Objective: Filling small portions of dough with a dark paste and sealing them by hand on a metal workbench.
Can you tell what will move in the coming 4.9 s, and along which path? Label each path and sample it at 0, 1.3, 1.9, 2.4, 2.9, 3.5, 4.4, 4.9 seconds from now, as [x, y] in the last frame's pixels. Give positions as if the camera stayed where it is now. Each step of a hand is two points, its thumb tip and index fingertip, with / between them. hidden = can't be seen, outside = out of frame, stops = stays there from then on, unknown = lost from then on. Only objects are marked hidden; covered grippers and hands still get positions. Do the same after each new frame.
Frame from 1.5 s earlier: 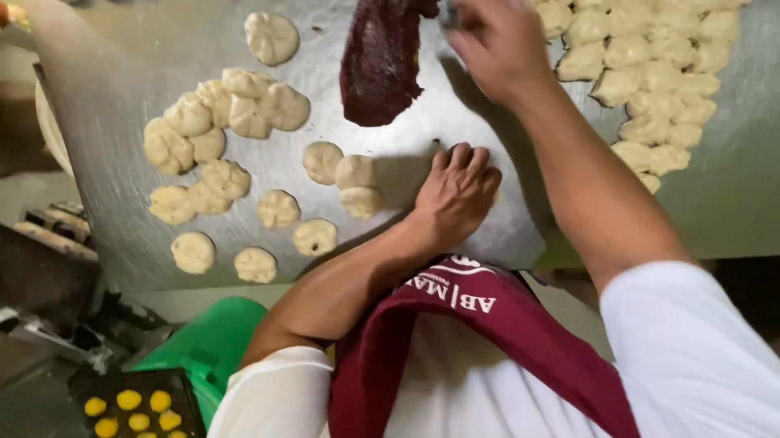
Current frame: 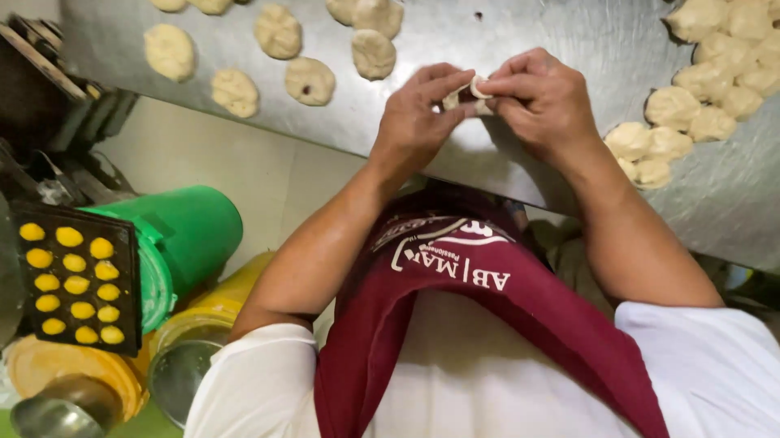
pale dough portion: [468, 97] [469, 88] outside outside stops
pale dough portion: hidden hidden [508, 110] [508, 132] [427, 103] [453, 127] [503, 98] [512, 123]
left hand: [474, 110]/[473, 76] [463, 102]/[437, 87] outside [501, 120]/[501, 92] [431, 88]/[432, 67] [464, 142]/[459, 102] [504, 101]/[512, 32] [494, 108]/[504, 97]
right hand: [492, 95]/[479, 83] outside [499, 93]/[515, 81] outside unknown

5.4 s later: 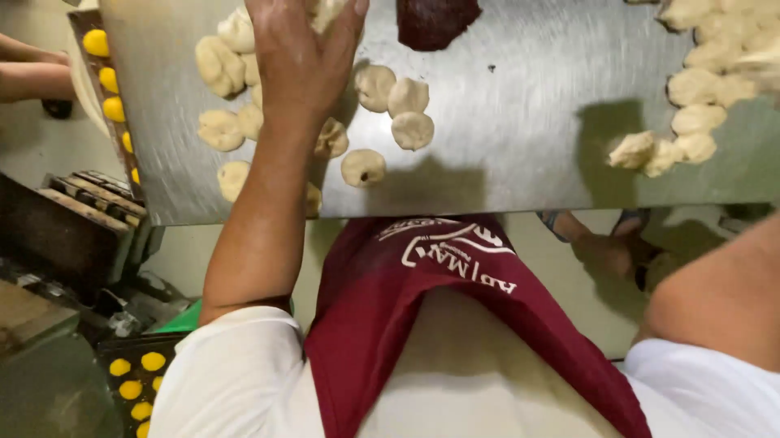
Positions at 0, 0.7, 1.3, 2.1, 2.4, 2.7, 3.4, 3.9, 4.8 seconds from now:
pale dough portion: [324, 12] outside stops
pale dough portion: [760, 63] [529, 156] [457, 168] [507, 172] [512, 170] [518, 157] [512, 185] [482, 83] [482, 83]
pale dough portion: hidden hidden hidden hidden hidden hidden [679, 192] [679, 192] [698, 173]
left hand: [359, 14]/outside [551, 142]/[532, 138] [474, 160]/[470, 154] [550, 234]/[520, 171] [551, 188]/[539, 172] [544, 183]/[531, 150] [400, 223]/[379, 182] [393, 192]/[394, 163] [533, 170]/[531, 138]
right hand: [697, 85]/[681, 90] outside outside [566, 220]/[559, 197] [565, 178]/[556, 175] [546, 178]/[532, 145] [517, 187]/[503, 161] [542, 170]/[534, 161] [681, 179]/[676, 160]

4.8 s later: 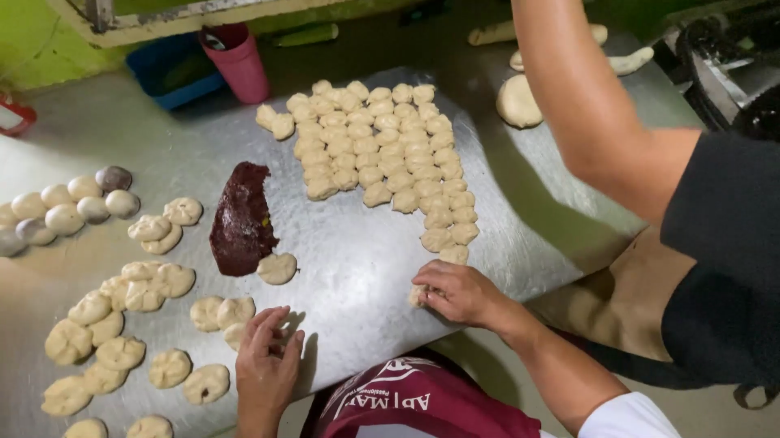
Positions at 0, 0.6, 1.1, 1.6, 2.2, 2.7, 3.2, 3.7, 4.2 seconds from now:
pale dough portion: [418, 294] [409, 307] [351, 315] [367, 239] [382, 278] [321, 302] [307, 297] [345, 319] [394, 304]
dab of dark paste: hidden hidden hidden hidden hidden [259, 136] [309, 277] [337, 326] hidden
left hand: [298, 335]/[288, 312] [254, 435]/[245, 410] [279, 422]/[270, 393] [327, 338]/[302, 306] [381, 280]/[363, 254] [334, 298]/[323, 289] [303, 308]/[313, 286] [355, 337]/[343, 300] [390, 302]/[388, 298]
right hand: [420, 299]/[414, 286] [423, 311]/[418, 295] [363, 301]/[364, 294] [377, 249]/[363, 232] [249, 174]/[270, 177] [268, 136]/[263, 135] [314, 278]/[301, 265] [364, 336]/[353, 322] [398, 306]/[388, 301]

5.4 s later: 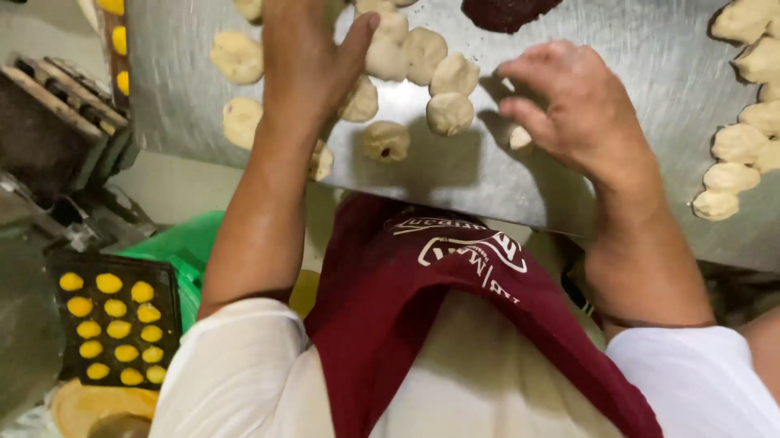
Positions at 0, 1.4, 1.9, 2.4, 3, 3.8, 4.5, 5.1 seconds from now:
pale dough portion: [520, 136] [502, 135] [430, 194] [430, 182] [561, 155] [598, 176] [572, 99] [547, 116]
pale dough portion: hidden hidden hidden [763, 236] [763, 236] [763, 236] [763, 236] [730, 218]
dab of dark paste: hidden hidden hidden outside [572, 172] hidden hidden hidden
left hand: [371, 15]/outside [525, 150]/[504, 127] [416, 194]/[417, 187] [421, 202]/[433, 181] [566, 181]/[577, 152] [601, 185]/[594, 182] [528, 204]/[543, 154] [493, 173]/[502, 146]

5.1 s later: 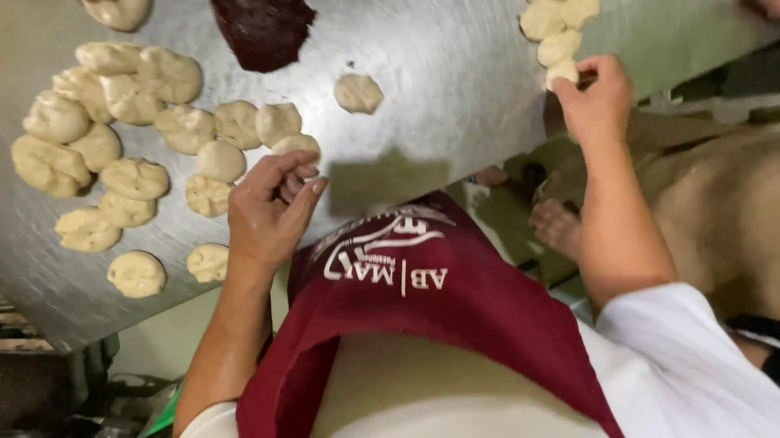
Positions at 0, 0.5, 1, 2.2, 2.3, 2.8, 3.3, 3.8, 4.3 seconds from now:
pale dough portion: [562, 77] [528, 107] [485, 145] [322, 153] [360, 132] [464, 127] [480, 116] [469, 130] [471, 144]
dab of dark paste with yellow fleck: hidden hidden hidden [352, 1] [380, 77] [464, 125] hidden hidden hidden
left hand: [324, 180]/[313, 155] [446, 180]/[445, 168] [486, 134]/[455, 147] [320, 155]/[309, 141] [319, 137]/[337, 118] [457, 119]/[451, 97] [466, 118]/[466, 112] [439, 135]/[428, 114] [458, 159]/[469, 139]
right hand: [555, 83]/[580, 68] [452, 87]/[455, 63] outside [355, 3]/outside [386, 70]/[389, 55] [490, 113]/[480, 110] [485, 127]/[480, 108] [461, 69]/[442, 62] [571, 58]/[579, 53]

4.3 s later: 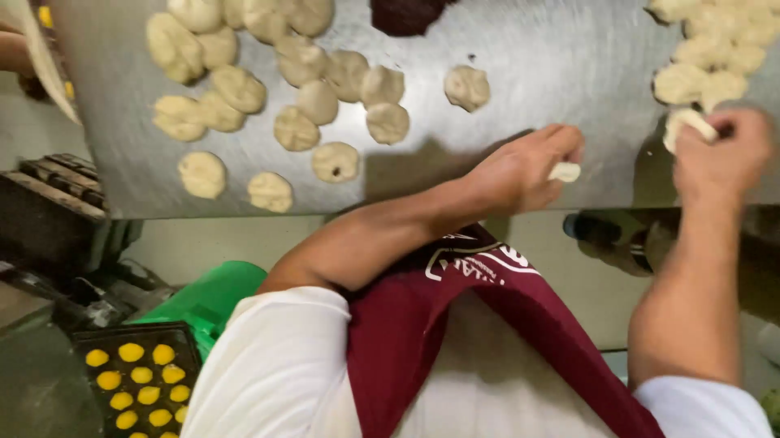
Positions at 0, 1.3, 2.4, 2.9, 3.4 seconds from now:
pale dough portion: [564, 172] [288, 78] stops
pale dough portion: [687, 127] [548, 147] [570, 152] [588, 143] [577, 155]
left hand: [547, 181]/[568, 166] [516, 157]/[523, 133] [558, 152]/[553, 138] [555, 147]/[564, 108] [563, 169]/[567, 144]
right hand: [694, 126]/[706, 123] outside [582, 142]/[572, 134] [604, 118]/[584, 79] [532, 66]/[524, 44]

